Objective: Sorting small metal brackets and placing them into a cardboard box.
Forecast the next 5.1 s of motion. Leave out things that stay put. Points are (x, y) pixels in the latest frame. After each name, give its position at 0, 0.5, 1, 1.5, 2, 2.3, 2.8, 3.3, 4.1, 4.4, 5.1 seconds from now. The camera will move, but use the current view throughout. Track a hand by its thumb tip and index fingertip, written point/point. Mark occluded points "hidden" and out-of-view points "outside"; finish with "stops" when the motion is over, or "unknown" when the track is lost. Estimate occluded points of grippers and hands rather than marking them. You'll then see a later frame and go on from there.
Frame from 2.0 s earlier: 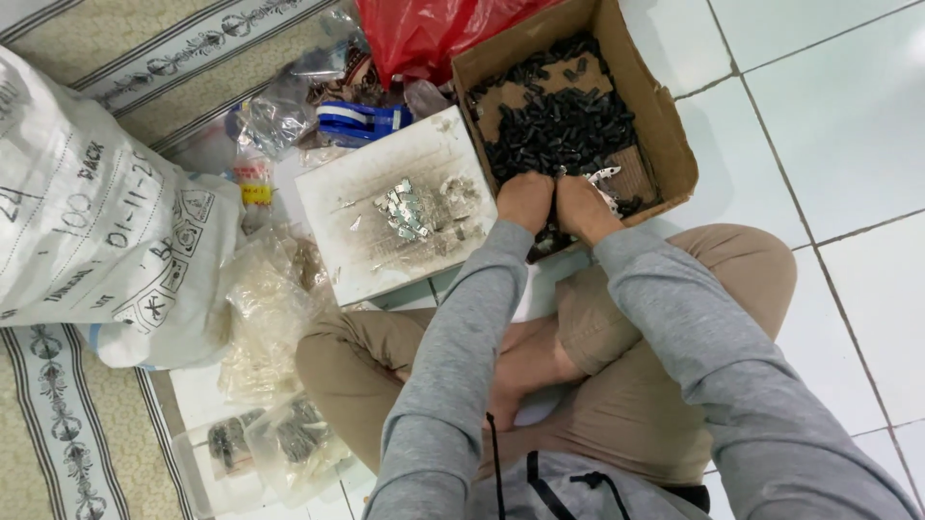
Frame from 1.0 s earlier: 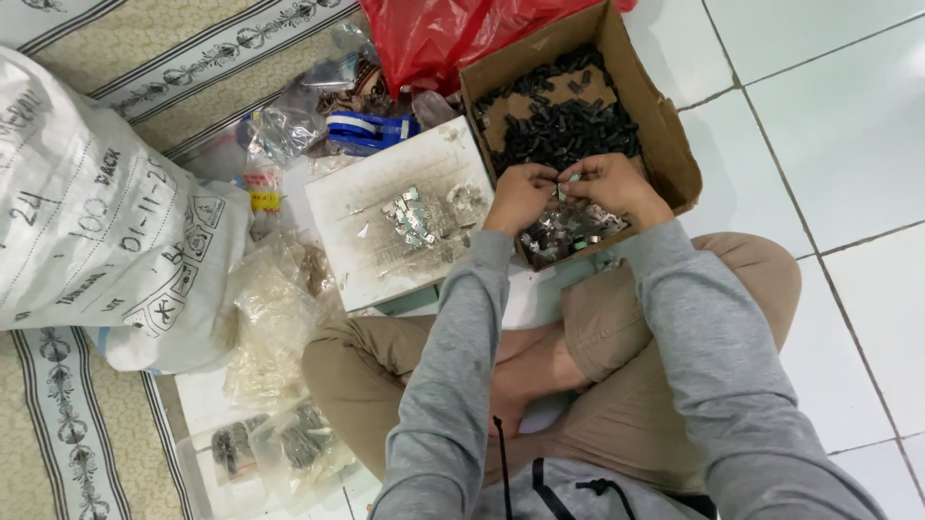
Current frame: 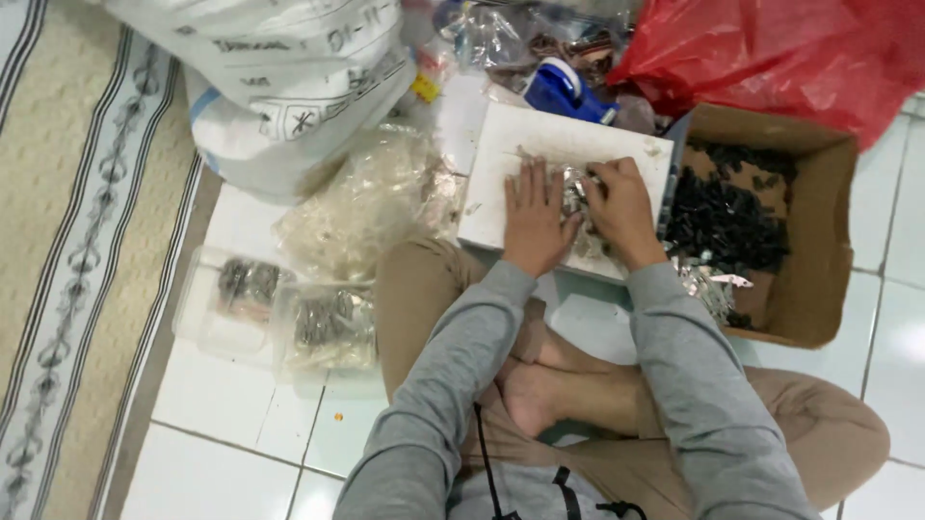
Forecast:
small clear plastic bag: hidden hidden hidden hidden (445, 169) (449, 177) (527, 237) (535, 269) (543, 267) (552, 258) (546, 235)
left hand: (582, 216)/(560, 172) (463, 174)/(458, 160) (446, 186)/(447, 189) (438, 188)/(434, 186) (452, 180)/(451, 186) (457, 175)/(459, 193) (519, 246)/(506, 227) (541, 269)/(542, 269) (549, 270)/(550, 271) (559, 287)/(566, 246) (558, 248)/(555, 220)
right hand: (584, 181)/(588, 165) (601, 221)/(612, 200) (610, 222)/(623, 205) (608, 226)/(623, 209) (608, 228)/(622, 210) (601, 240)/(610, 227) (542, 248)/(541, 252) (542, 253)/(545, 261) (554, 253)/(562, 237) (563, 251)/(571, 242) (561, 235)/(559, 234)

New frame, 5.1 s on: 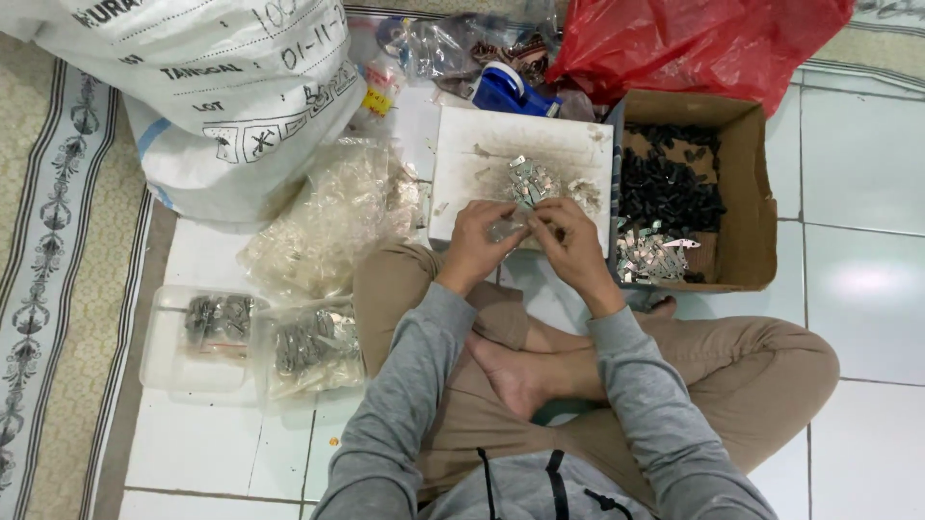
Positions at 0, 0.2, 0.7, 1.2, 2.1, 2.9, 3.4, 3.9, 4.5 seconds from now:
handful of small metal brackets: (528, 181) (528, 181) (522, 176) (533, 187) (508, 169) hidden hidden hidden hidden
small clear plastic bag: (515, 222) (500, 189) (498, 190) (501, 186) (500, 184) (488, 181) (488, 183) (494, 184) (498, 186)
left hand: (527, 233)/(520, 208) (509, 193)/(506, 168) (507, 197)/(507, 169) (510, 197)/(511, 169) (507, 195)/(509, 165) (505, 191)/(489, 161) (504, 192)/(489, 162) (509, 199)/(496, 167) (512, 200)/(500, 168)
right hand: (529, 220)/(526, 220) (534, 208)/(559, 177) (532, 194)/(535, 177) (550, 170)/(553, 163) (513, 177)/(515, 163) (503, 190)/(493, 161) (532, 207)/(527, 183) (529, 202)/(528, 176) (543, 186)/(534, 179)

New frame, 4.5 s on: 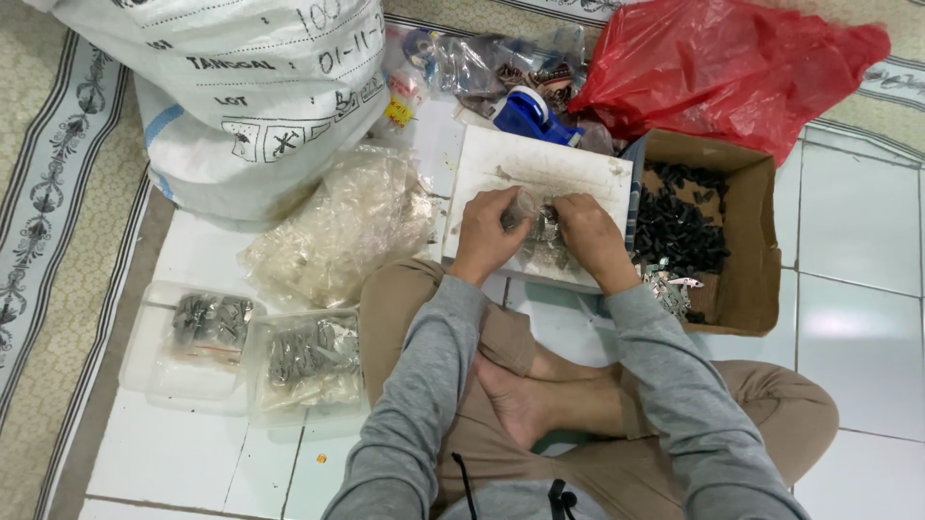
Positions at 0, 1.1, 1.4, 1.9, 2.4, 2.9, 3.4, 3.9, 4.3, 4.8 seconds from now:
small clear plastic bag: (519, 209) (516, 206) (517, 208) (517, 208) (519, 206) (521, 208) (523, 208) (521, 208) (498, 196) (511, 203)
left hand: (532, 224)/(523, 191) (534, 220)/(519, 192) (533, 220)/(519, 191) (533, 220)/(520, 193) (533, 221)/(521, 194) (533, 222)/(521, 192) (533, 224)/(523, 192) (534, 222)/(524, 191) (516, 206)/(501, 174) (526, 212)/(514, 185)
right hand: (561, 213)/(552, 205) (579, 225)/(590, 188) (567, 232)/(575, 208) (545, 232)/(551, 188) (552, 218)/(548, 202) (570, 187)/(566, 185) (544, 193)/(540, 188) (549, 199)/(542, 181) (516, 208)/(515, 190) (543, 230)/(553, 189)

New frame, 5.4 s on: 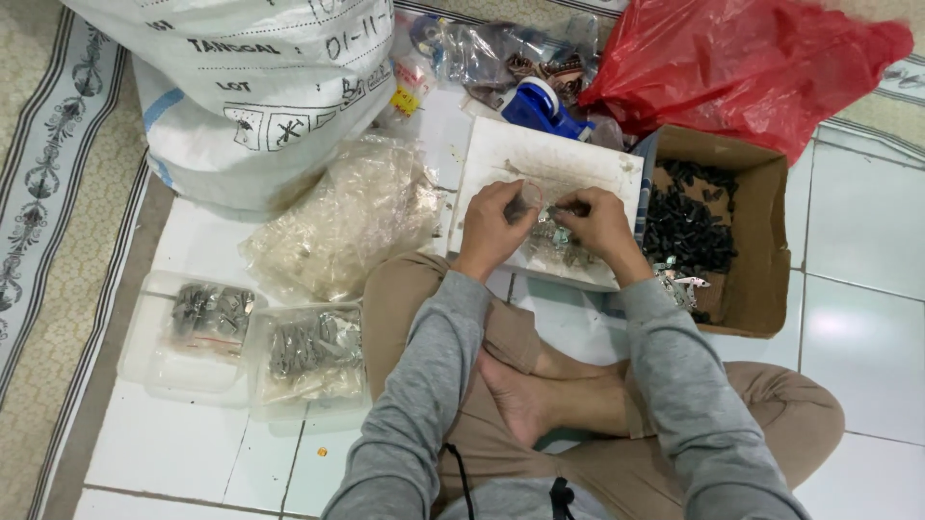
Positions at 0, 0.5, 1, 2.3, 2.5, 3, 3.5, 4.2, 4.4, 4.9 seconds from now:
right hand: (554, 220)/(556, 206) (560, 197)/(567, 181) (547, 202)/(540, 181) (550, 242)/(557, 237) (553, 240)/(557, 237) (557, 212)/(557, 204) (567, 187)/(567, 177) (551, 210)/(553, 201) (554, 208)/(559, 203) (572, 195)/(575, 194)

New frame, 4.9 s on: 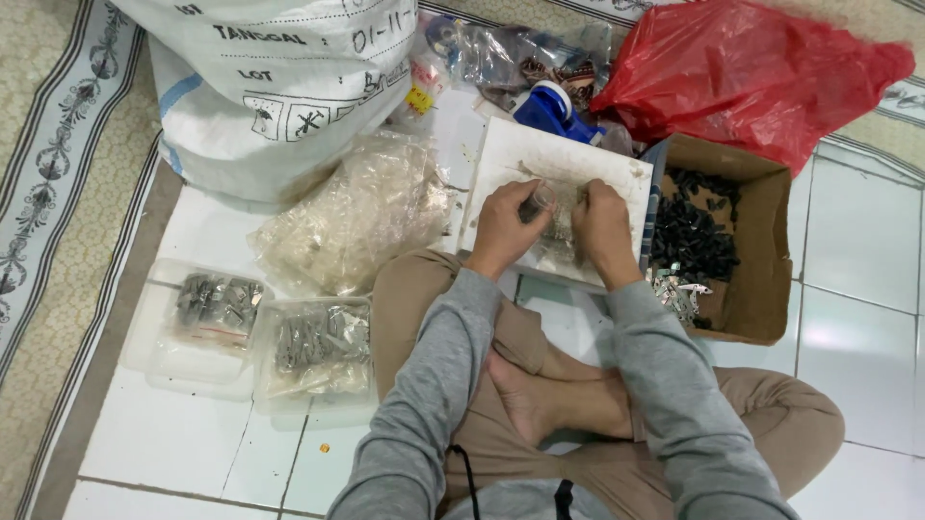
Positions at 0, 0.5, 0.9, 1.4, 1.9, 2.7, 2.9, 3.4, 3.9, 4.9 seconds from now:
small clear plastic bag: (536, 202) (541, 200) (539, 201) (513, 189) (501, 185) (531, 204) (536, 205) (549, 214) stops
left hand: (556, 211)/(545, 185) (556, 210)/(548, 182) (550, 217)/(547, 182) (535, 194)/(523, 164) (527, 185)/(509, 159) (551, 216)/(548, 179) (549, 211)/(554, 184) (557, 212)/(566, 195) (566, 218)/(567, 213) (545, 207)/(544, 202)
right hand: (583, 199)/(586, 198) (568, 183)/(581, 164) (557, 202)/(566, 188) (548, 202)/(557, 181) (522, 194)/(524, 185) (561, 179)/(556, 174) (580, 205)/(553, 180) (570, 213)/(572, 209) (572, 220)/(572, 208) (567, 206)/(569, 209)

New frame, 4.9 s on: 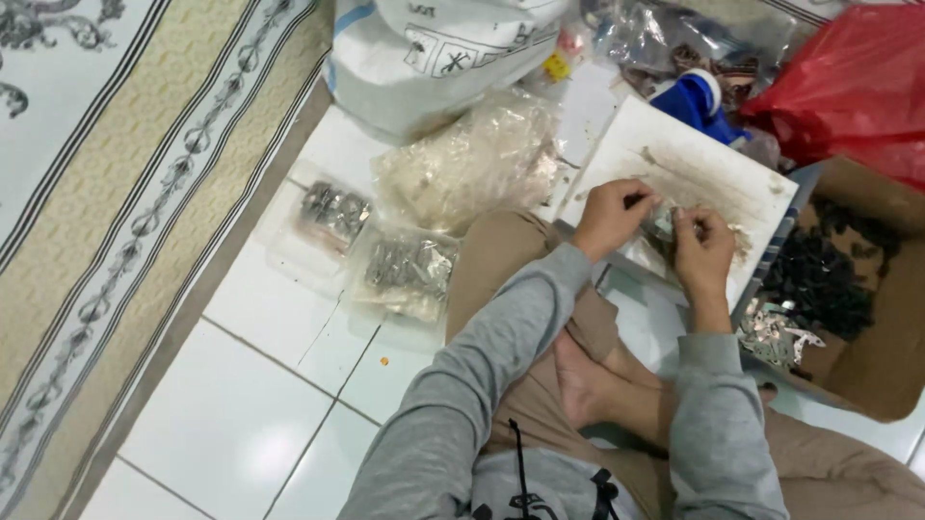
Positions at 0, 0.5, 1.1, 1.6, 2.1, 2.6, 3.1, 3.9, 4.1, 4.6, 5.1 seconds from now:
small clear plastic bag: (661, 220) (494, 229) (415, 254) (355, 209) (310, 202) stops
small metal bracket: hidden hidden hidden hidden hidden hidden hidden hidden hidden (810, 305) (754, 233)
long silver metal piece: (807, 335) (807, 335) (807, 335) (807, 335) (807, 335) (807, 335) hidden hidden hidden (838, 314) hidden
left hand: (657, 201)/(657, 196) (456, 230)/(453, 225) (392, 283)/(372, 256) (341, 237)/(336, 237) (521, 286)/(499, 242) (706, 318)/(714, 295) (740, 326)/(742, 321) (762, 317)/(755, 319) (765, 316)/(757, 319) (812, 306)/(809, 304) (755, 247)/(751, 239)
right hand: (681, 208)/(682, 212) (504, 218)/(519, 201) (417, 244)/(416, 223) (351, 219)/(353, 195) (491, 311)/(494, 265) (793, 351)/(812, 329) (789, 352)/(818, 331) (782, 342)/(777, 345) (779, 333)/(765, 338) (830, 331)/(818, 330) (788, 293)/(806, 263)

